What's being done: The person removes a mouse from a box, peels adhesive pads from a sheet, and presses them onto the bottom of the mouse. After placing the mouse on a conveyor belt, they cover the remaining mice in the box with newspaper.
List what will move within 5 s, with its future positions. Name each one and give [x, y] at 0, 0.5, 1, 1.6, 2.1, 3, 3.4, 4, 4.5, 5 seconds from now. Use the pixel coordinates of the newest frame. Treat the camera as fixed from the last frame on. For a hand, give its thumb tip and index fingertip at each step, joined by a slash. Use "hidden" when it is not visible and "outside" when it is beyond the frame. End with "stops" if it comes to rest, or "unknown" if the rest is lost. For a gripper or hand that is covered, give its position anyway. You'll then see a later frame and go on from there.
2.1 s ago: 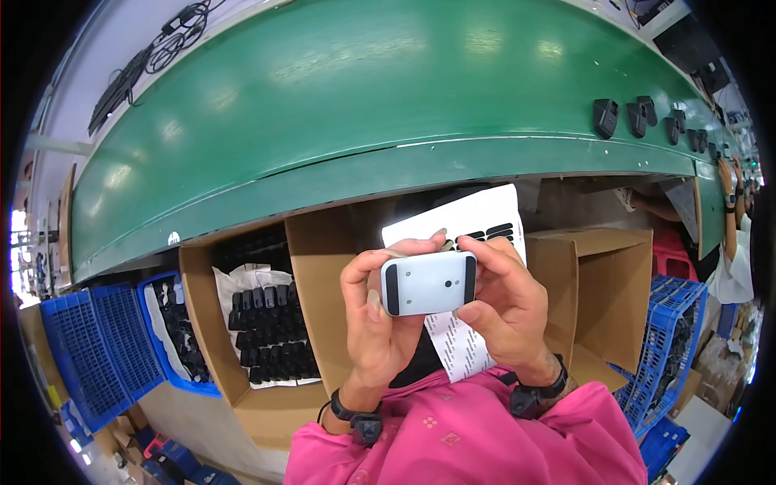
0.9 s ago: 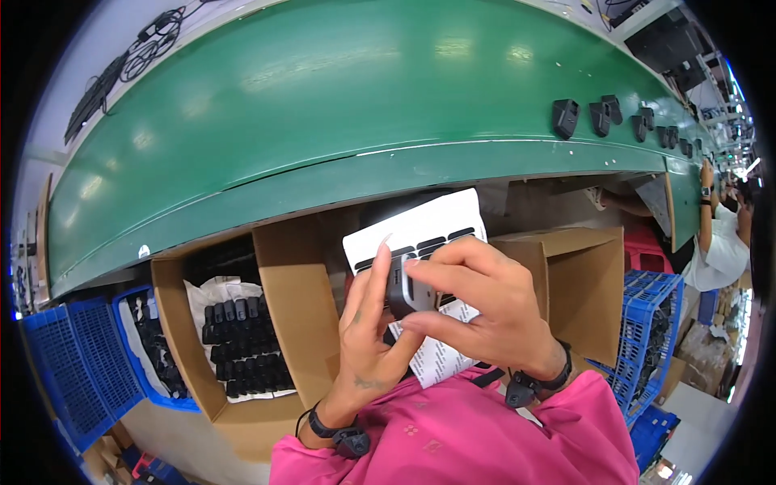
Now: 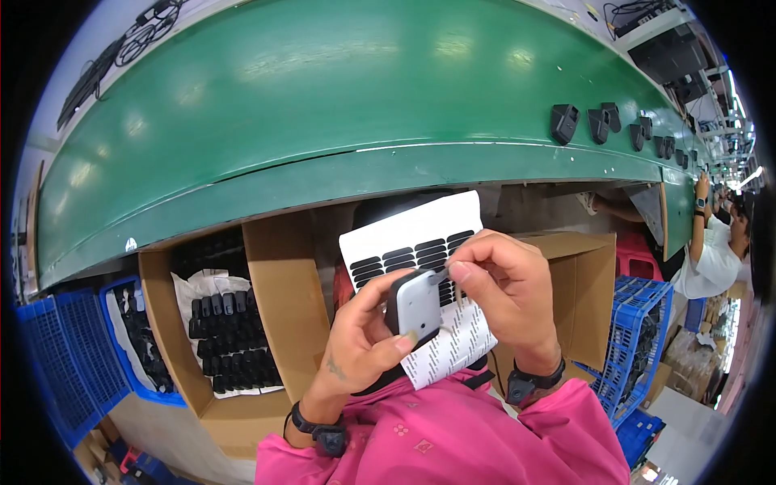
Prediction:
black mouse with pale underside: [415, 308] [416, 296] [411, 296] [395, 311] [420, 351] [418, 350] [421, 353] [407, 339] [421, 345] [407, 331]
black adhesive pad: [441, 275] [454, 211] stops
black adhesive pad: [426, 339] [426, 321] [435, 319] [433, 322] [446, 331] [437, 330] [441, 336] [430, 318] [444, 343] hidden
left hand: [415, 339]/[414, 272] [416, 316]/[414, 265] [400, 312]/[398, 251] [386, 338]/[357, 268] [453, 367]/[401, 310] [450, 375]/[393, 301] [449, 371]/[397, 317] [439, 363]/[390, 301] [439, 354]/[413, 349] [410, 349]/[422, 340]
right hand: [466, 265]/[469, 265] [461, 231]/[457, 221] [426, 336]/[452, 302] [419, 349]/[440, 286] [462, 360]/[438, 304] [464, 367]/[437, 307] [458, 357]/[438, 307] [450, 349]/[429, 300] [454, 357]/[430, 308] [438, 337]/[434, 319]

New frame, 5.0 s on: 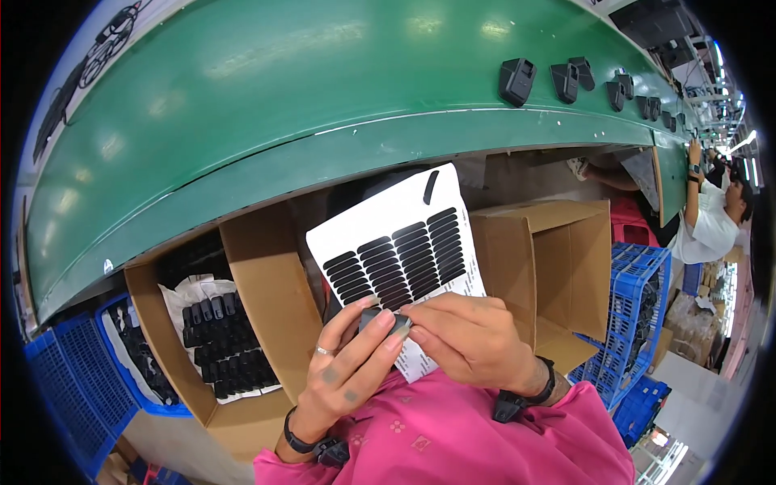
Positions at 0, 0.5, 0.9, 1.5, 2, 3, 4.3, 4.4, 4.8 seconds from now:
black mouse with pale underside: [386, 325] [394, 338] [393, 309] [402, 326] [405, 321] [409, 322] [391, 314] [397, 313] [321, 304]
left hand: [393, 342]/[402, 335] [388, 353]/[396, 322] [391, 340]/[406, 311] [398, 338]/[408, 300] [397, 339]/[411, 300] [403, 334]/[417, 289] [393, 335]/[401, 272] [393, 334]/[403, 274] [323, 324]/[316, 269]
right hand: [420, 330]/[413, 311] [421, 319]/[414, 305] [420, 310]/[414, 298] [429, 297]/[421, 289] [429, 294]/[422, 287] [440, 287]/[430, 282] [442, 295]/[423, 271] [447, 299]/[434, 276] [471, 275]/[471, 266]

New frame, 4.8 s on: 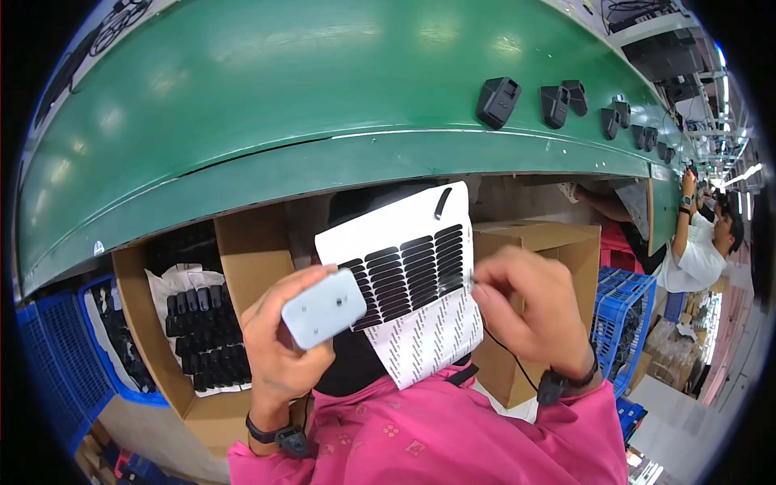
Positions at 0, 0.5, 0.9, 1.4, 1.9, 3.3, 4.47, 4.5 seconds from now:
black mouse with pale underside: [324, 309] [356, 331] [405, 323] [419, 315] [421, 317] [387, 319] [398, 331] [398, 331]
black adhesive pad: [443, 202] [443, 202] [443, 202] [446, 198] [419, 196] stops
black adhesive pad: [468, 280] [395, 225] stops
black adhesive pad: hidden hidden hidden hidden hidden [423, 299] [411, 332] [411, 332]
left hand: [323, 329]/[322, 274] [347, 348]/[364, 296] [396, 348]/[418, 298] [409, 341]/[431, 291] [413, 347]/[432, 298] [403, 340]/[393, 273] [414, 345]/[406, 293] [414, 345]/[406, 293]
right hand: [476, 291]/[477, 283] [422, 227]/[438, 234] [474, 208]/[477, 188] [470, 204]/[475, 201] [449, 201]/[466, 209] [455, 302]/[456, 302] [433, 330]/[439, 321] [434, 330]/[439, 321]

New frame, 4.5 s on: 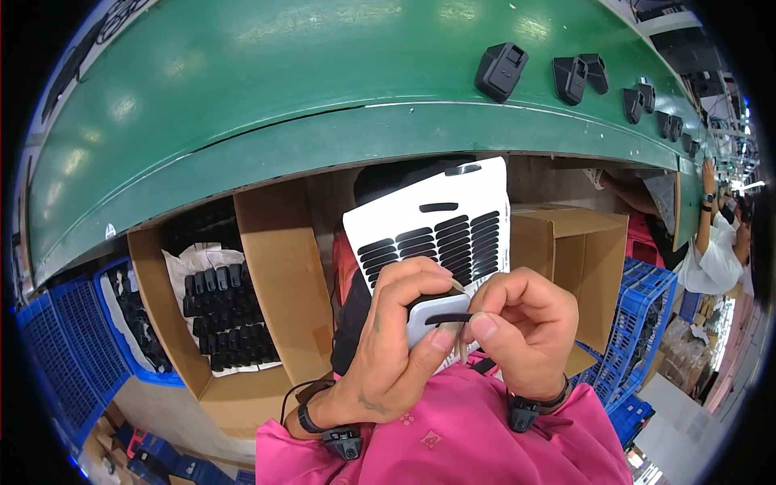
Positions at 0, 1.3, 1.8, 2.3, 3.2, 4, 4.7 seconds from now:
black mouse with pale underside: [434, 318] [431, 317] [431, 316] [431, 315] [403, 312] [387, 326] [351, 273]
black adhesive pad: [449, 319] [440, 314] [438, 312] [437, 311] [400, 291] hidden hidden
right hand: [474, 317]/[478, 309] [467, 316]/[473, 307] [467, 315]/[472, 304] [465, 315]/[472, 305] [476, 281]/[487, 292] [436, 313]/[437, 286] [437, 256]/[445, 251]

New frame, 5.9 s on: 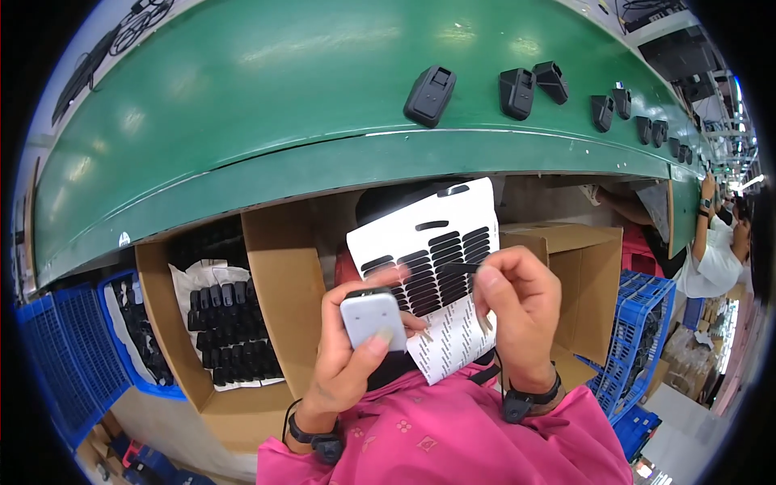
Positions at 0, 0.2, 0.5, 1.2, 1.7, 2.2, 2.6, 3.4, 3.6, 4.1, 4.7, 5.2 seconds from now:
black mouse with pale underside: [372, 320] [412, 325] [421, 327] [420, 324] [424, 322] [413, 330] [380, 319] [193, 305] hidden hidden hidden hidden
white sheet of black adhesive pads: [430, 273] [430, 273] [430, 273] [430, 273] [430, 273] [430, 273] [419, 270] [541, 253] [523, 275] [395, 266] [436, 263] [436, 263]
black adhesive pad: [452, 190] [452, 190] [452, 190] [452, 190] [452, 190] [452, 190] [452, 190] [452, 190] [452, 190] [452, 190] [436, 208] hidden
black adhesive pad: [395, 350] [432, 356] hidden hidden hidden [431, 362] hidden hidden hidden hidden hidden hidden
black adhesive pad: [462, 268] [425, 324] [426, 322] [422, 315] [426, 316] [414, 310] hidden hidden hidden hidden hidden hidden
left hand: [392, 340]/[384, 281] [420, 339]/[391, 271] [430, 344]/[411, 281] [433, 339]/[412, 280] [435, 335]/[415, 282] [424, 344]/[414, 285] [365, 329]/[371, 272] [199, 305]/[191, 298] [200, 304]/[196, 298] [191, 293]/[189, 290] [410, 233]/[402, 221] [304, 258]/[311, 252]
right hand: [481, 275]/[477, 279] [459, 316]/[458, 314] [450, 325]/[450, 319] [443, 317]/[447, 310] [445, 309]/[454, 311] [459, 296]/[449, 315] [454, 275]/[450, 287] [592, 138]/[574, 146] [588, 151]/[574, 155] [481, 194]/[488, 185] [448, 217]/[452, 213] [397, 271]/[392, 254]

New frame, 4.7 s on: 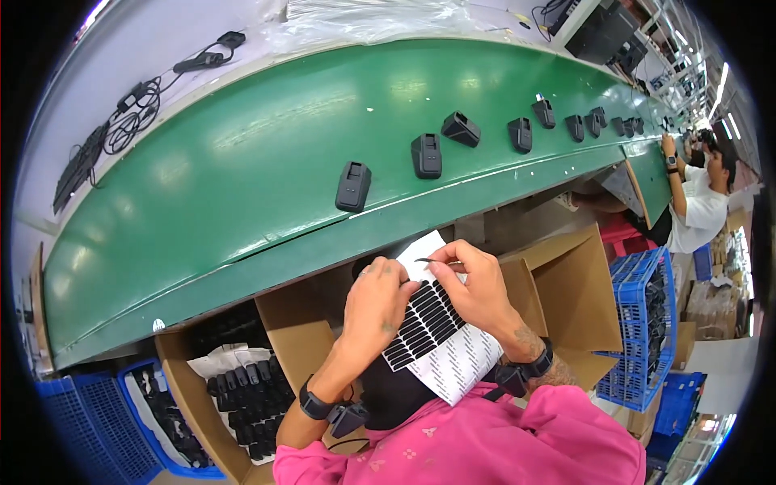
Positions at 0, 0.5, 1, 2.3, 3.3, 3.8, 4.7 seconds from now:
black mouse with pale underside: [353, 187] [353, 187] [345, 177] [415, 323] [422, 322] [448, 338] [449, 338]
black adhesive pad: hidden hidden hidden hidden [453, 285] [453, 337] [449, 338]
left hand: [411, 284]/[403, 276] [331, 320]/[335, 315] [313, 296]/[308, 292] [437, 332]/[406, 297] [431, 332]/[411, 296] [463, 350]/[446, 307] [463, 348]/[446, 309]
right hand: [438, 264]/[440, 260] [408, 314]/[402, 302] [336, 186]/[359, 169] [440, 299]/[446, 272] [467, 290]/[471, 286] [472, 330]/[475, 322] [469, 331]/[473, 321]

